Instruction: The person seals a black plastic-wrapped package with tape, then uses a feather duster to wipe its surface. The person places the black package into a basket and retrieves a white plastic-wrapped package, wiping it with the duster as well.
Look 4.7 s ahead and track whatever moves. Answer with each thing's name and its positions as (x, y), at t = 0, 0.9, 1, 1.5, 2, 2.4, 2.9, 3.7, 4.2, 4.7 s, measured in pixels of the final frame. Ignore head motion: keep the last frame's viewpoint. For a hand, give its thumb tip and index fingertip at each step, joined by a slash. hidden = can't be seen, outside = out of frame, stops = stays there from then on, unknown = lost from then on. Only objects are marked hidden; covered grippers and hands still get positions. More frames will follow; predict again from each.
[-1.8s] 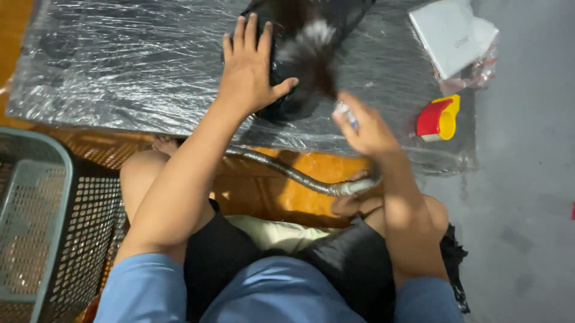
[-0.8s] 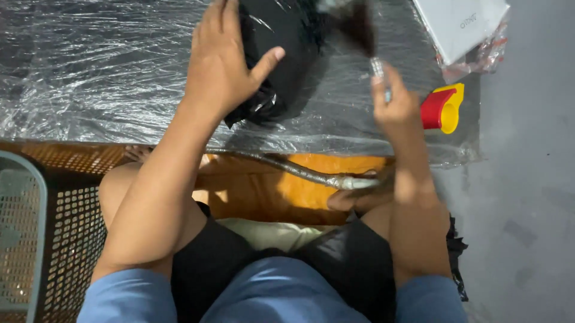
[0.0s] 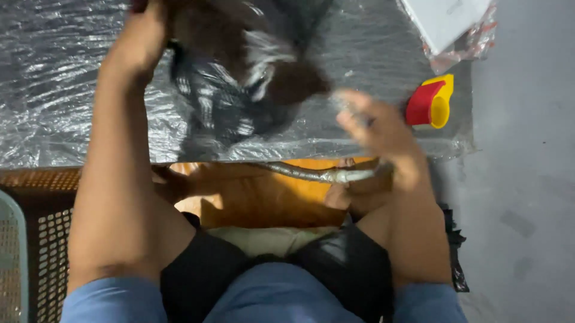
black plastic-wrapped package: (252, 63) (229, 93) (241, 88) (272, 91) (270, 97) (249, 85) (253, 70) (271, 62) (268, 81) (280, 72)
brown feather duster with blue handle: (270, 70) (315, 24) (344, 15) (263, 92) (280, 71) (332, 37) (302, 59) (258, 98) (313, 66) (380, 37)
left hand: outside/(203, 18) (154, 18)/(165, 15) (193, 40)/(202, 56) (138, 49)/(147, 52) (203, 64)/(199, 72) (200, 54)/(204, 28) (190, 64)/(193, 57) (166, 63)/(191, 51) (216, 61)/(219, 62) (240, 48)/(240, 43)
right hand: (335, 116)/(336, 93) (335, 88)/(348, 62) (345, 87)/(357, 67) (337, 166)/(343, 152) (334, 151)/(340, 154) (308, 125)/(309, 121) (328, 146)/(331, 117) (330, 159)/(331, 138) (367, 128)/(371, 135) (339, 106)/(334, 100)

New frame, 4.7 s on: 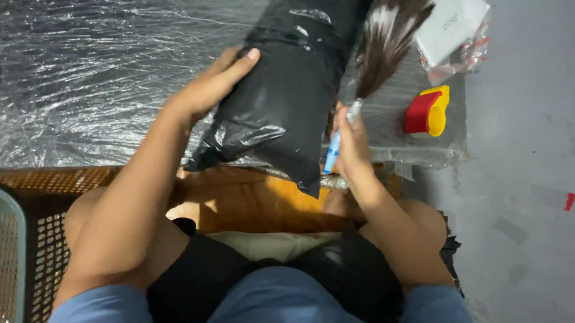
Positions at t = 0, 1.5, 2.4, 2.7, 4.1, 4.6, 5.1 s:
black plastic-wrapped package: (287, 76) (278, 116) (284, 115) (297, 106) outside outside outside
brown feather duster with blue handle: (385, 45) (392, 68) (381, 52) (386, 40) (321, 19) (319, 26) (327, 15)
gray-green plastic laundry basket: (22, 260) (22, 260) (22, 260) (22, 260) (22, 260) outside outside
left hand: (255, 51)/(251, 47) (241, 80)/(247, 70) (245, 55)/(248, 60) (251, 93)/(256, 83) outside (47, 285)/(42, 273) (42, 260)/(34, 255)
right hand: (343, 110)/(338, 104) (412, 136)/(407, 132) (368, 129)/(377, 136) (361, 111)/(361, 116) (310, 92)/(316, 91) (309, 97)/(313, 94) (310, 90)/(313, 89)

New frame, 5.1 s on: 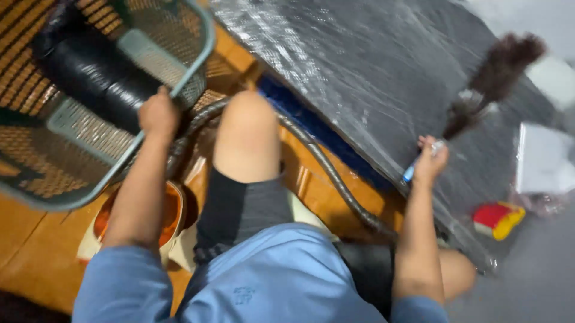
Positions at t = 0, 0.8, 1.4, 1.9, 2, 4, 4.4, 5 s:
brown feather duster with blue handle: (476, 100) (469, 107) (471, 119) (494, 135) (487, 150) stops
gray-green plastic laundry basket: (99, 103) (126, 92) stops
left hand: (168, 103)/(165, 95) (190, 70)/(185, 63) (370, 71)/(367, 65) (411, 24)/(410, 9) outside (445, 39)/(438, 12) (446, 34)/(437, 8) (419, 32)/(417, 14)
right hand: (428, 138)/(430, 139) (427, 142)/(426, 141) (436, 159)/(442, 159) (466, 171)/(473, 168) (475, 170)/(477, 167) unknown

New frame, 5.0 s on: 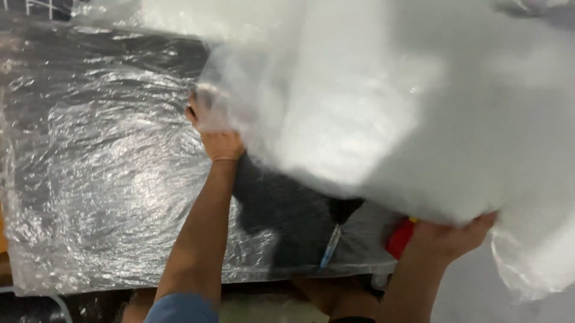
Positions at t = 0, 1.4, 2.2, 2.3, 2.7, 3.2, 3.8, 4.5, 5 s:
white pillow in clear plastic bag: (404, 108) (262, 247) (265, 277) (263, 266) (262, 273) (263, 226) (262, 233) (260, 228) (262, 233)
left hand: (226, 109)/(209, 91) (167, 291)/(112, 269) outside/(216, 303) outside/(207, 301) (237, 316)/(196, 294) (236, 255)/(213, 241) (231, 273)/(217, 259) (237, 254)/(222, 248) (238, 264)/(219, 258)
right hand: (476, 197)/(494, 178) (278, 290)/(307, 255) (275, 291)/(285, 267) (275, 276)/(285, 258) (277, 293)/(283, 272) (268, 269)/(294, 253) (268, 261)/(291, 245) (266, 270)/(287, 254) (263, 276)/(279, 267)

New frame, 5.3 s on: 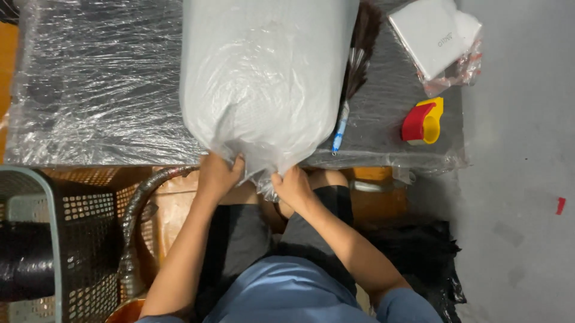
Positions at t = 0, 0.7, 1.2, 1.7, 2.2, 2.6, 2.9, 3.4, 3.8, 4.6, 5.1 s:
brown feather duster with blue handle: (358, 65) (358, 65) (358, 65) (358, 65) (364, 62) (387, 31) (255, 124) (287, 75) (220, 123) (259, 200) (291, 118)
white pillow in clear plastic bag: (265, 67) (266, 62) (273, 77) (267, 87) (267, 87) (267, 87) (267, 87) (267, 87) (267, 87) (263, 101) (262, 102)
left hand: (245, 156)/(228, 152) (272, 161)/(246, 151) (251, 212)/(237, 195) (237, 204)/(174, 156) (296, 184)/(260, 144) (294, 183)/(259, 145) (291, 185)/(258, 148) (289, 187)/(258, 151) (288, 187)/(258, 152) (209, 191)/(191, 181) (196, 185)/(190, 175)
right hand: (272, 172)/(280, 174) (271, 180)/(278, 181) (279, 208)/(288, 199) (351, 172)/(328, 193) (351, 136)/(357, 126) (375, 123)/(385, 110) (343, 169)/(342, 150) (355, 140)/(356, 127) (307, 128)/(313, 115) (342, 210)/(348, 201) (359, 194)/(358, 192)

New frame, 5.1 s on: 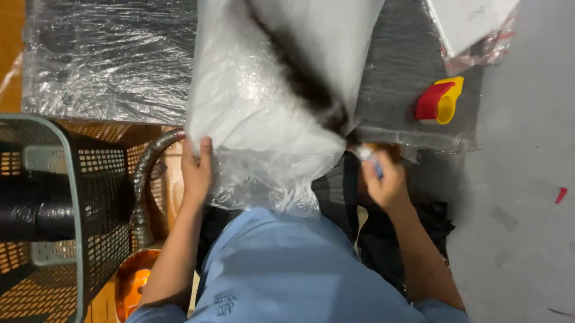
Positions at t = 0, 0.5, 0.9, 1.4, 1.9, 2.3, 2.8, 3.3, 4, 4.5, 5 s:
brown feather duster with blue handle: (305, 83) (354, 56) (237, 124) (271, 96) (212, 89) outside (227, 133) (251, 118) (368, 72) (354, 68) (380, 55)
white pillow in clear plastic bag: (277, 63) (268, 55) (263, 57) (265, 56) (264, 51) (256, 45) (258, 39) (263, 44) (257, 57) (255, 56) (253, 64)
left hand: (206, 144)/(201, 134) (188, 135)/(148, 118) (260, 171)/(219, 132) (256, 167)/(199, 124) (259, 161)/(207, 128) (262, 161)/(209, 134) (261, 161)/(211, 131) (259, 166)/(210, 128) (184, 118)/(128, 100) (180, 118)/(144, 115) (175, 113)/(138, 111)
right hand: (366, 164)/(365, 162) (335, 143)/(331, 145) (307, 166)/(314, 157) (348, 139)/(352, 125) (308, 109)/(299, 84) (408, 13)/outside (317, 154)/(309, 131) (328, 159)/(326, 141) (368, 148)/(362, 149) (353, 159)/(350, 166) (358, 120)/(360, 128)

